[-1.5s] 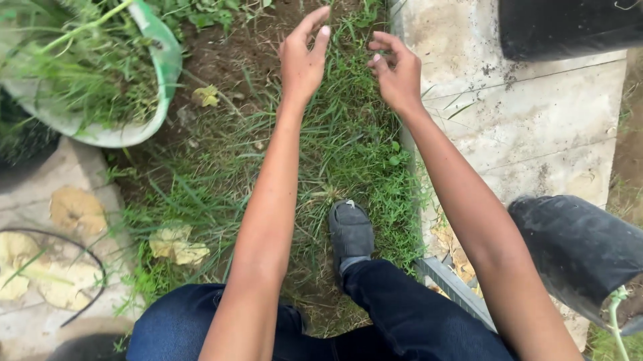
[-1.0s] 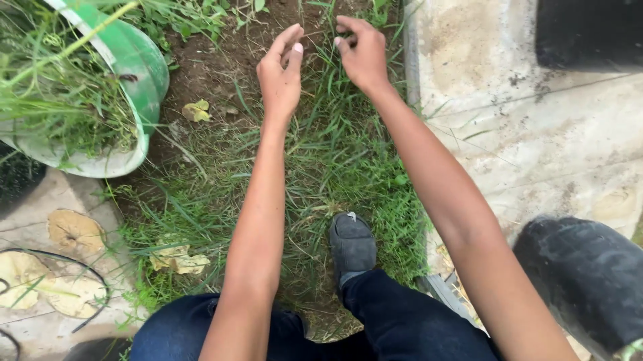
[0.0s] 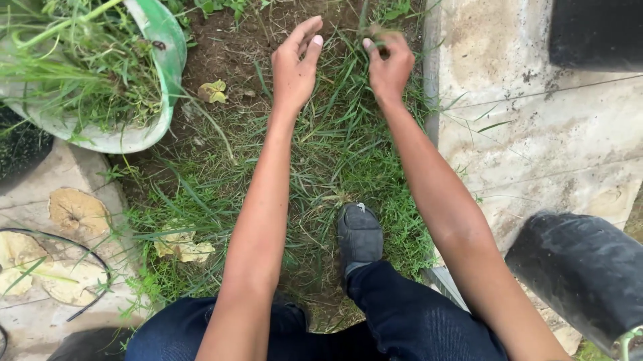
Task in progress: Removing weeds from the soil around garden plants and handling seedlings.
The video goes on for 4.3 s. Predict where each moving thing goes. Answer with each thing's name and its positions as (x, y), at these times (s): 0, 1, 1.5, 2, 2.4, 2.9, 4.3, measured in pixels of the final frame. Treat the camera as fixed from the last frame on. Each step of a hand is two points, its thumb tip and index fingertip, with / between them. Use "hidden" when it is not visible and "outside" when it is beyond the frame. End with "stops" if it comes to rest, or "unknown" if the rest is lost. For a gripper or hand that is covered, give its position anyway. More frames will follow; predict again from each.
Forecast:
left hand: (318, 37)/(318, 15) (321, 31)/(319, 47) (311, 29)/(313, 42) (311, 26)/(314, 37) (310, 21)/(312, 35) (326, 22)/(327, 34) (309, 28)/(314, 37)
right hand: (368, 41)/(373, 35) (361, 34)/(365, 32) (362, 41)/(380, 17) (374, 30)/(386, 24) (394, 29)/(393, 31) (398, 3)/(408, 4) (371, 38)/(369, 38)

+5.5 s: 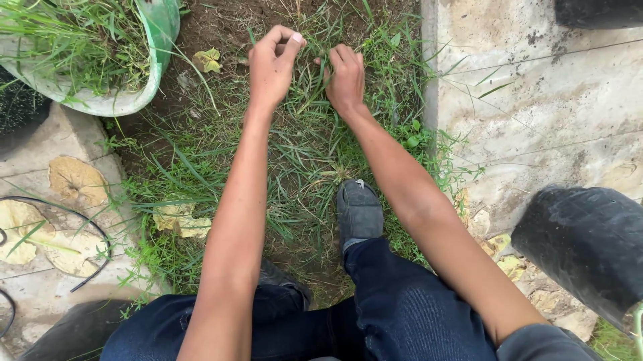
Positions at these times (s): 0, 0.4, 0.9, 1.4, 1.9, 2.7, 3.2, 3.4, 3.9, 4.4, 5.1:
clump of grassy weeds with roots: (330, 58) (331, 65) (363, 68) (359, 16) (361, 24) (348, 34) (340, 26) (325, 29) (282, 21) (279, 36) (298, 16)
left hand: (297, 35)/(300, 42) (298, 37)/(303, 44) (356, 79)/(353, 43) (331, 21)/(335, 12) (340, 20)/(335, 9) (321, 48)/(323, 24) (318, 41)/(312, 13) (309, 39)/(314, 16) (285, 33)/(278, 24) (283, 49)/(275, 41) (292, 30)/(301, 28)
right hand: (321, 60)/(325, 57) (335, 73)/(330, 62) (353, 64)/(352, 59) (364, 8)/(366, 10) (348, 25)/(348, 21) (353, 29)/(352, 23) (341, 15)/(344, 11) (314, 29)/(316, 17) (311, 72)/(316, 33) (312, 72)/(300, 62) (348, 46)/(347, 44)

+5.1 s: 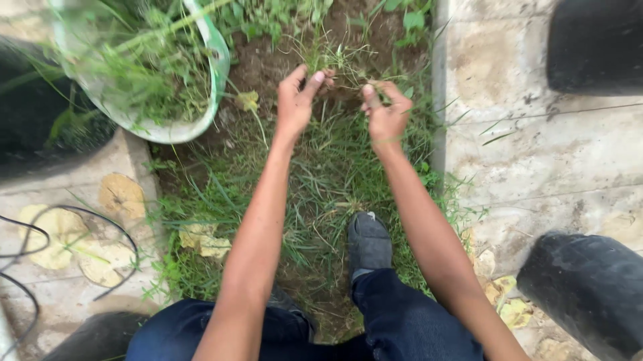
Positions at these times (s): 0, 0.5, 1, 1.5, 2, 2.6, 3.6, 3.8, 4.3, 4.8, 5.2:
clump of grassy weeds with roots: (327, 62) outside hidden hidden hidden hidden hidden hidden hidden hidden hidden
left hand: (321, 72)/(328, 71) outside unknown
right hand: (365, 85)/(365, 83) outside unknown

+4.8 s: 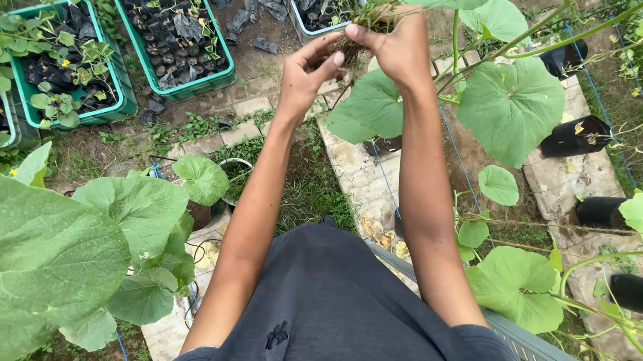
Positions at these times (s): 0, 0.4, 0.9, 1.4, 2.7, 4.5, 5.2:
clump of grassy weeds with roots: (366, 22) (366, 21) (362, 29) (367, 28) (426, 100) hidden (256, 192)
left hand: (342, 57)/(340, 36) (340, 52)/(340, 47) (335, 53)/(334, 43) (337, 86)/(343, 77) (351, 126)/(371, 104) (246, 191)/(244, 185) (258, 197)/(255, 191)
right hand: (345, 29)/(359, 27) (348, 29)/(361, 22) (343, 30)/(358, 15) (348, 23)/(367, 5) (409, 93)/(423, 82) unknown

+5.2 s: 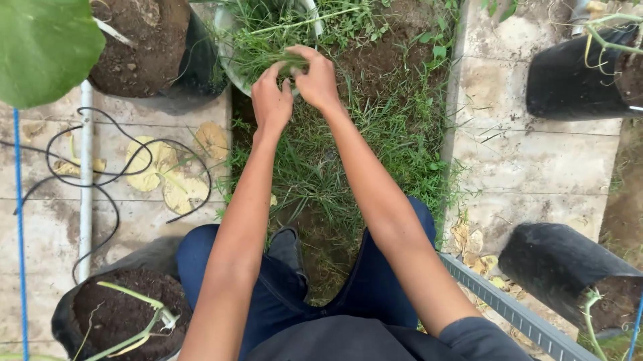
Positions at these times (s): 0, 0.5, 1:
green and white plastic bucket: (267, 42) (281, 17) (303, 30)
clump of grassy weeds with roots: (286, 64) (298, 44) (298, 44)
left hand: (288, 81)/(284, 63) (303, 95)/(304, 74) (319, 95)/(322, 90)
right hand: (298, 71)/(289, 50) (322, 85)/(307, 58) (350, 87)/(337, 67)

